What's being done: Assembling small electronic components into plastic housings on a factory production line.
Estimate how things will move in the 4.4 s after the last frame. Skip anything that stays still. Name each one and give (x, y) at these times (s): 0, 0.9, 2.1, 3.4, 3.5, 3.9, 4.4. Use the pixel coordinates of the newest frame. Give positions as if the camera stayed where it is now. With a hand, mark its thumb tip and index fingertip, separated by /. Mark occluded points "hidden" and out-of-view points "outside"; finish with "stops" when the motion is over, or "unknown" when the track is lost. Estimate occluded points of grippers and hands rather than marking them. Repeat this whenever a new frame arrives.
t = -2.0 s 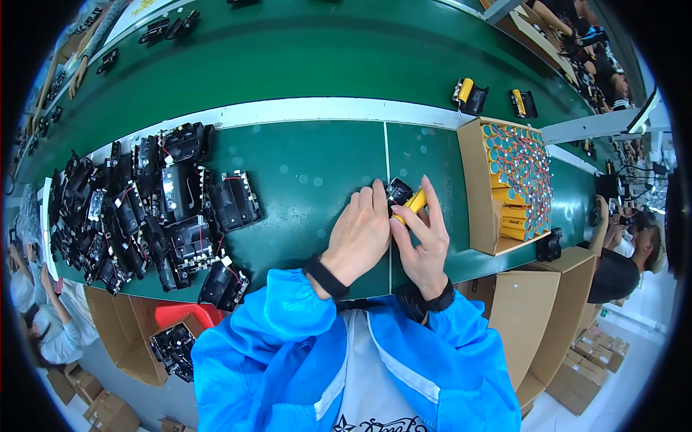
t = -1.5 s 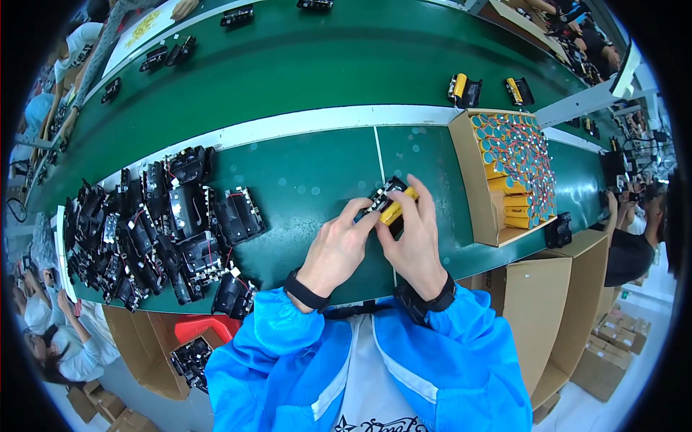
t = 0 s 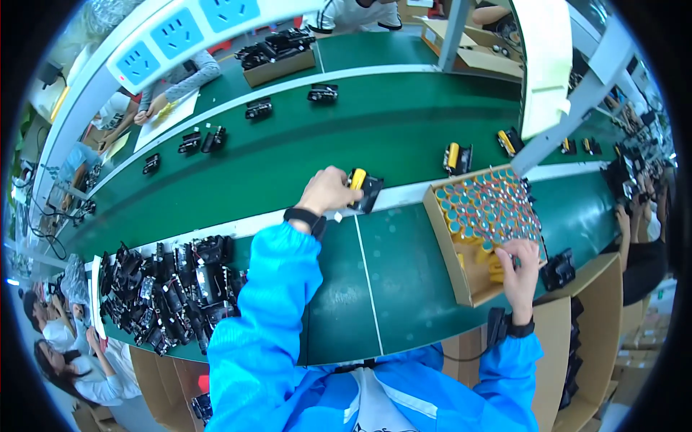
black plastic housing: (364, 190) (368, 170) stops
yellow battery with wires: (356, 183) (364, 164) stops
black plastic housing: (322, 94) (354, 119) (375, 268) (385, 263) stops
yellow battery with wires: hidden (452, 307) hidden (402, 296) (400, 293) (405, 289) (405, 269)
left hand: (360, 197)/(346, 194) (334, 129)/(345, 119) (364, 285)/(351, 253) (369, 279)/(361, 264) stops
right hand: (502, 254)/(505, 253) (472, 266)/(461, 265) (373, 265)/(374, 260) (373, 265)/(375, 261) (373, 267)/(375, 260) (398, 303)/(396, 286) (386, 286)/(387, 265)

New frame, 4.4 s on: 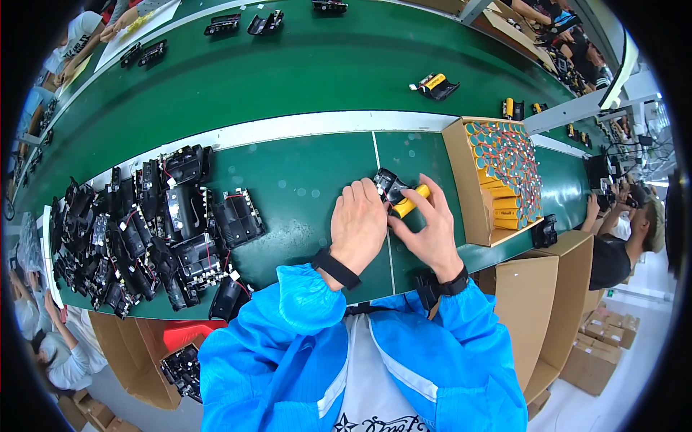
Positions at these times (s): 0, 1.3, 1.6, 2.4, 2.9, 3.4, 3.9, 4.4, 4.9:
black plastic housing: (389, 188) (384, 195) (392, 195) (412, 195) (399, 79) stops
yellow battery with wires: (411, 201) (383, 190) (396, 185) (412, 180) (396, 71) stops
black plastic housing: (265, 23) (265, 23) (265, 23) (265, 23) (265, 23) (368, 3) (334, 173) (316, 195) (302, 214)
black plastic housing: (330, 5) (330, 5) (330, 5) (330, 5) (330, 5) (330, 5) (330, 5) (386, 17) (419, 105)
yellow battery with wires: hidden hidden hidden hidden hidden (514, 221) (515, 218) (511, 275) (465, 261)
left hand: (382, 207)/(368, 189) (373, 209)/(368, 185) (379, 199)/(367, 181) (381, 195)/(367, 176) (346, 52)/(319, 48) (347, 27)/(323, 10) (304, 183)/(334, 162) (378, 25)/(377, 12) (383, 105)/(403, 100)
right hand: (400, 216)/(405, 193) (372, 211)/(390, 176) (371, 210)/(390, 173) (509, 190)/(514, 187) (549, 192)/(541, 195) (548, 202)/(537, 206) (546, 212)/(534, 213) (549, 267)/(542, 265) (478, 234)/(472, 238)

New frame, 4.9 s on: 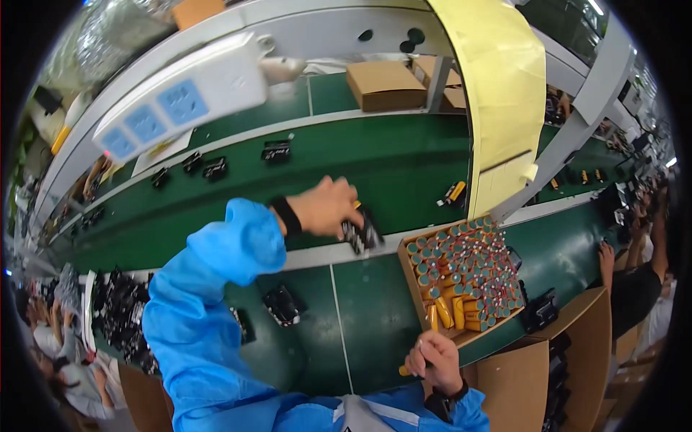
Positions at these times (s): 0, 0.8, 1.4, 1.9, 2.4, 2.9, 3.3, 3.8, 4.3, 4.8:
black plastic housing: (362, 232) (358, 321) (358, 321) (364, 321) (352, 325) (356, 323) (358, 324) (358, 328) (354, 322) (346, 328)
yellow battery with wires: (409, 369) (388, 348) (377, 360) (375, 363) (351, 355) (353, 349) (351, 353) (380, 324) (350, 332) (346, 333)
black plastic housing: hidden (217, 390) (229, 373) stops
left hand: (338, 235)/(357, 226) (234, 397)/(212, 396) (253, 390)/(243, 391) (360, 324)/(340, 305) (346, 342)/(335, 307) (348, 337)/(340, 311) (350, 336)/(340, 311) (357, 337)/(341, 312) (351, 338)/(338, 312) (335, 347)/(332, 324)
right hand: (423, 344)/(419, 348) (395, 305)/(391, 311) (388, 322)/(384, 322) (379, 332)/(378, 331) (356, 331)/(356, 326) (353, 328)/(351, 323) (358, 332)/(357, 325) (391, 333)/(388, 315) (353, 344)/(353, 327) (348, 342)/(346, 326)

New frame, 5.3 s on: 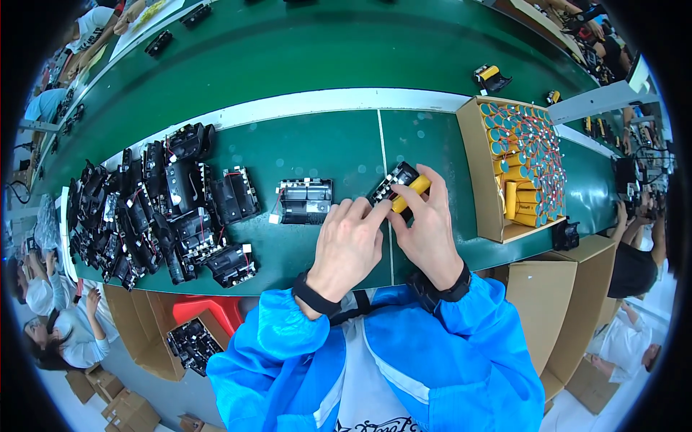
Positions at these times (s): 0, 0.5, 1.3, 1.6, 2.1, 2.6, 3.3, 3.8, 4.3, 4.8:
black plastic housing: (398, 190) (398, 187) (406, 192) (415, 194) (374, 66) (393, 65) (437, 65) stops
yellow battery with wires: (410, 193) (404, 181) (416, 179) (420, 182) (373, 58) (392, 57) (435, 58) stops
black plastic housing: hidden hidden outside outside outside outside (450, 213) (423, 217) (415, 203) (409, 200)
yellow battery with wires: hidden hidden (507, 198) (498, 189) (574, 250) (510, 284) (468, 272) (441, 262) (434, 253) (427, 245)
left hand: (370, 228)/(382, 202) (364, 221)/(379, 195) (383, 188)/(367, 175) (388, 188)/(375, 165) (373, 56)/(363, 45) (413, 1)/outside (384, 204)/(411, 204) (394, 216)/(379, 188) (398, 217)/(390, 183) (399, 220)/(395, 186)
right hand: (393, 212)/(398, 184) (387, 208)/(404, 173) (414, 214)/(418, 193) (501, 194)/(501, 186) (560, 254)/(567, 233) (514, 276)/(502, 266) (455, 246)/(440, 243) (433, 220)/(426, 222) (417, 208)/(411, 206) (410, 206)/(401, 207)

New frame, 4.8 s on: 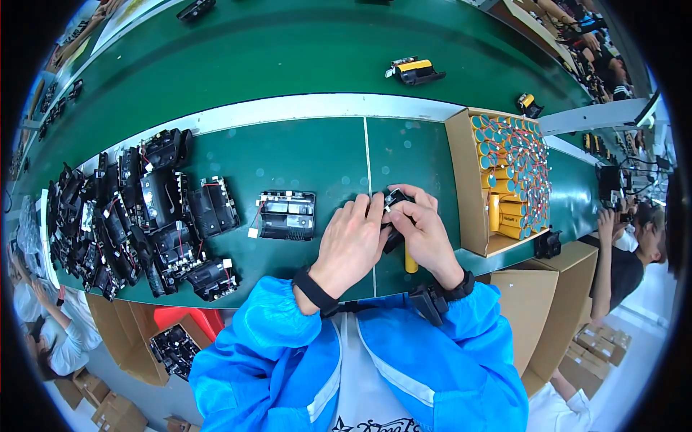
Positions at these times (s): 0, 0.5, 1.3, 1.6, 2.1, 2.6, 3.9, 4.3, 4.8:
black plastic housing: (395, 216) (393, 215) (396, 216) (399, 215) (399, 217) (393, 218) (404, 221) (410, 230) (413, 224)
yellow battery with wires: (411, 259) (410, 256) (412, 260) (411, 251) (427, 226) (396, 227) (405, 214) stops
left hand: (382, 231)/(379, 197) (383, 229)/(380, 204) (384, 227)/(379, 208) (390, 230)/(380, 205) (392, 228)/(379, 203) (369, 235)/(372, 207) (384, 215)/(370, 201) (384, 225)/(370, 196) (393, 218)/(376, 196)
right hand: (394, 217)/(385, 218) (395, 219)/(385, 219) (399, 218)/(397, 213) (409, 258)/(409, 244) (417, 236)/(425, 215) (385, 237)/(389, 215) (381, 235)/(395, 202) (503, 215)/(507, 207) (496, 216)/(502, 209)

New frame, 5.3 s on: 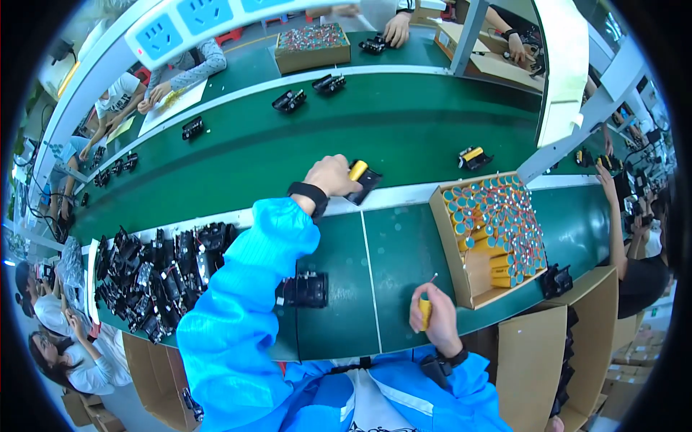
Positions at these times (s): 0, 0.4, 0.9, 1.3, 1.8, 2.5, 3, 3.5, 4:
black plastic housing: (362, 181) (365, 167) stops
black plastic housing: (329, 84) (340, 85) (367, 107) (375, 283) (373, 286) (384, 282) stops
yellow battery with wires: (424, 313) (418, 314) (417, 309) (412, 322) (407, 319) (400, 316) (393, 309) (402, 308) (411, 306)
left hand: (363, 193)/(341, 181) (347, 108)/(334, 99) (347, 126)/(347, 109) (345, 275)/(368, 269) (380, 338)/(378, 327) (375, 295)/(363, 268) (377, 297)/(370, 272) (374, 298)/(372, 276) (382, 294)/(370, 277)
right hand: (431, 289)/(416, 298) (422, 294)/(411, 300) (428, 285)/(419, 278) (422, 293)/(406, 288) (389, 330)/(379, 338) (400, 297)/(392, 294) (381, 285)/(378, 283) (382, 281)/(380, 279) (408, 315)/(406, 298)

